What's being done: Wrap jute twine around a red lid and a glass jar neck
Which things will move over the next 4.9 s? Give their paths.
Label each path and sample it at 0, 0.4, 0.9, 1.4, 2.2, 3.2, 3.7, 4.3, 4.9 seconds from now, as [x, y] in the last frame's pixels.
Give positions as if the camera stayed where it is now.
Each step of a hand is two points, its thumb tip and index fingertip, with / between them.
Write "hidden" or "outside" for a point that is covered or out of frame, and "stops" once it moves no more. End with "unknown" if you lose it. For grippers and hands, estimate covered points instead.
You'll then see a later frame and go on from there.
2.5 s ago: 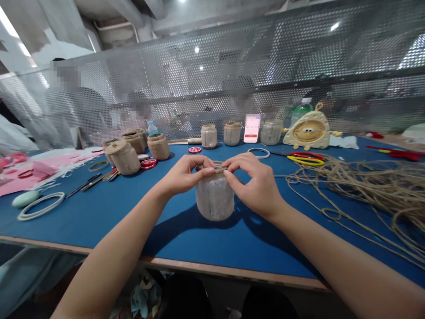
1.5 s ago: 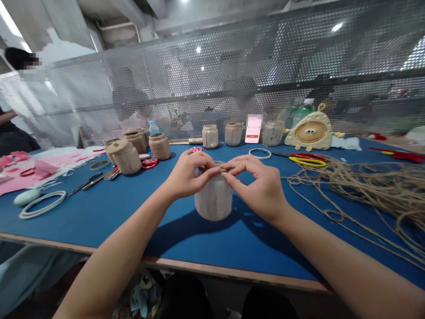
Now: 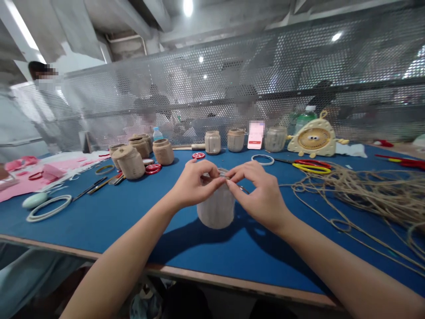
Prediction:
left hand: [226, 179]/[216, 184] [226, 179]/[214, 186] [219, 171]/[218, 176] [217, 170]/[210, 177] [211, 167]/[212, 175] [206, 170]/[213, 176] [208, 171]/[214, 176] [221, 180]/[216, 186] [218, 175]/[210, 184]
right hand: [230, 180]/[233, 187] [230, 181]/[232, 188] [231, 178]/[233, 184] [231, 178]/[235, 183] [232, 176]/[236, 182] [233, 173]/[236, 179] [232, 175]/[237, 179] [227, 181]/[230, 186] [233, 180]/[233, 185]

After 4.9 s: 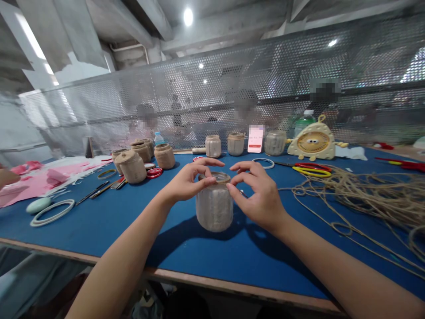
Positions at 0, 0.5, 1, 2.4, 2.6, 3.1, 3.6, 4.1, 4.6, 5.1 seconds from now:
clear glass jar with tape strips: [214, 205] [215, 205] [214, 209] [223, 201] [224, 201] [223, 202] [222, 205] stops
left hand: [218, 179]/[210, 188] [218, 179]/[210, 189] [224, 184]/[218, 189] [221, 177]/[213, 186] [222, 178]/[213, 188] [222, 179]/[213, 189] [227, 187]/[224, 185] [224, 181]/[220, 186] [223, 181]/[218, 187] [226, 182]/[219, 189]

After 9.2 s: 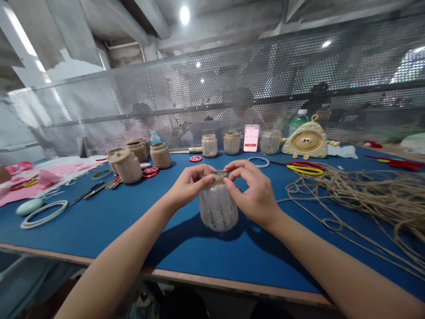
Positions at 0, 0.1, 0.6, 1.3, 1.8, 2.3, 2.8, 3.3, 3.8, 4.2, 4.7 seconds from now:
left hand: [218, 176]/[209, 184] [217, 176]/[208, 185] [215, 176]/[207, 187] [220, 184]/[210, 191] [216, 180]/[205, 189] [216, 181]/[208, 189] [216, 178]/[210, 188] [220, 183]/[217, 188] [217, 176]/[217, 182] [217, 177]/[217, 183] [222, 184]/[218, 184]
right hand: [228, 179]/[230, 184] [228, 178]/[230, 184] [225, 181]/[227, 188] [223, 184]/[226, 192] [226, 181]/[231, 188] [225, 181]/[229, 189] [223, 182]/[227, 191] [223, 183]/[226, 190] [228, 177]/[230, 183] [228, 177]/[230, 183] [224, 181]/[229, 187]

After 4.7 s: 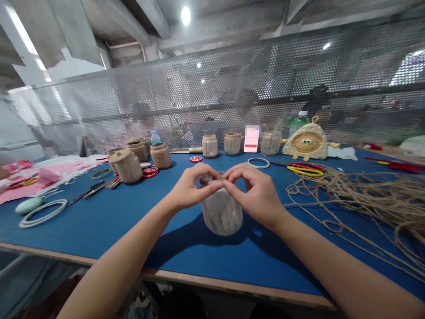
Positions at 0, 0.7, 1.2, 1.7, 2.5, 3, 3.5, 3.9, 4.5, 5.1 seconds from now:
clear glass jar with tape strips: [222, 209] [220, 209] [220, 210] [220, 212] [217, 211] [217, 212] [216, 213] [214, 212] [214, 212] [217, 212]
left hand: [223, 185]/[219, 185] [219, 181]/[210, 189] [220, 182]/[212, 189] [224, 183]/[219, 192] [219, 181]/[212, 192] [219, 182]/[211, 192] [223, 182]/[215, 193] [219, 181]/[212, 192] [218, 180]/[210, 192] [226, 188]/[218, 192]

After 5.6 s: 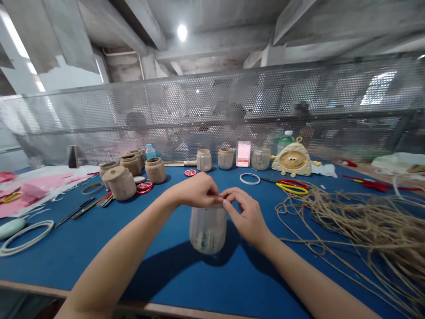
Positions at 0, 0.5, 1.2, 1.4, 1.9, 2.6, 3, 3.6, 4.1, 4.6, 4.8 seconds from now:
clear glass jar with tape strips: [208, 227] [202, 211] [209, 211] [209, 210] stops
jute twine strand: [222, 200] [213, 189] [214, 198] [212, 197] [211, 195] [211, 196] [213, 195] stops
left hand: [220, 200]/[209, 205] [213, 190]/[205, 194] [209, 203]/[211, 201] [203, 202]/[211, 199] [206, 201]/[207, 197] [206, 199]/[209, 199] [213, 200]/[208, 200] [207, 197]/[204, 200] stops
right hand: [225, 199]/[226, 208] [217, 189]/[220, 193] [218, 196]/[223, 201] [215, 196]/[218, 201] [215, 191]/[217, 200] [216, 191]/[216, 200] [217, 193]/[216, 200] [212, 191]/[211, 198] [213, 191]/[213, 199] stops

